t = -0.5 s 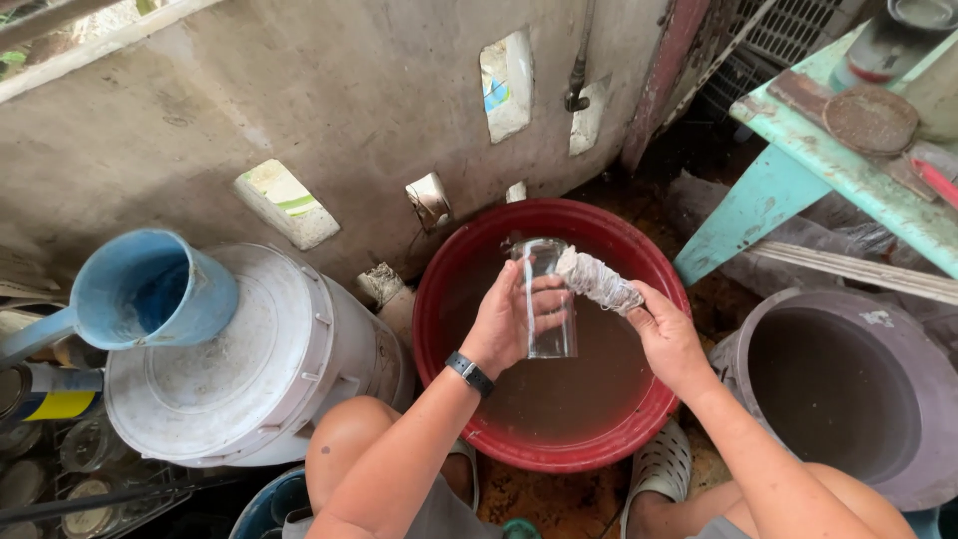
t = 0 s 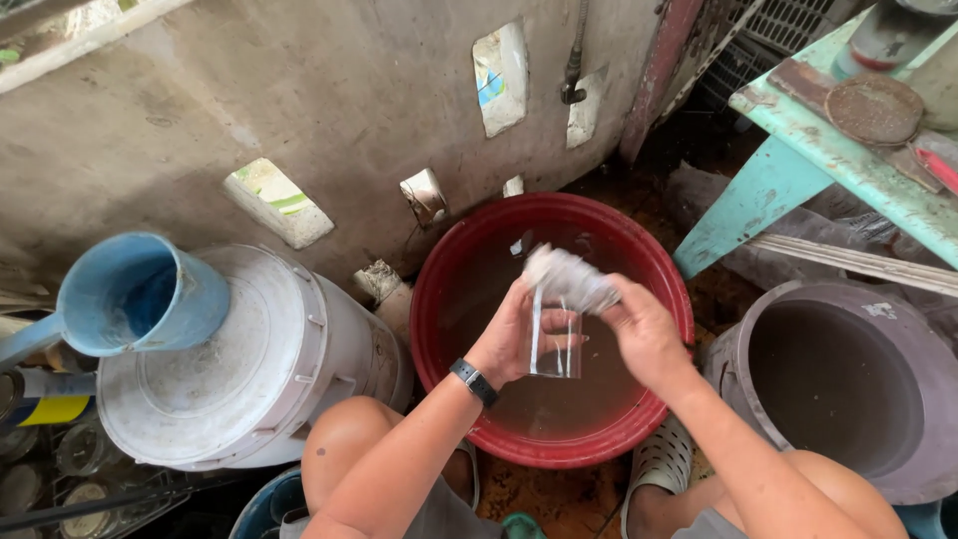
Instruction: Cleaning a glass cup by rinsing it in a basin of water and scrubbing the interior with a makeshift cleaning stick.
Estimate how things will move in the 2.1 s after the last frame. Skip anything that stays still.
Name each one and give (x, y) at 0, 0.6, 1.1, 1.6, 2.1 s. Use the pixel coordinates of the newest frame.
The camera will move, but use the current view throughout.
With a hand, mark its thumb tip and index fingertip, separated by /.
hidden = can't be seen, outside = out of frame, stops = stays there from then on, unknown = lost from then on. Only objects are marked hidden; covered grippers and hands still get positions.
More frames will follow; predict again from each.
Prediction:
clear glass cup: (554, 319) (537, 305) (541, 308) (513, 276) (500, 267)
cloth-wrapped cleaning stick: (575, 281) (578, 292) (595, 276) (558, 333) (562, 304)
left hand: (533, 268)/(565, 272) (512, 263)/(541, 262) (506, 262)/(548, 265) (476, 248)/(510, 243) (468, 241)/(461, 240)
right hand: (582, 308)/(584, 282) (599, 316)/(601, 286) (612, 304)/(609, 277) (579, 348)/(570, 321) (580, 343)/(589, 295)

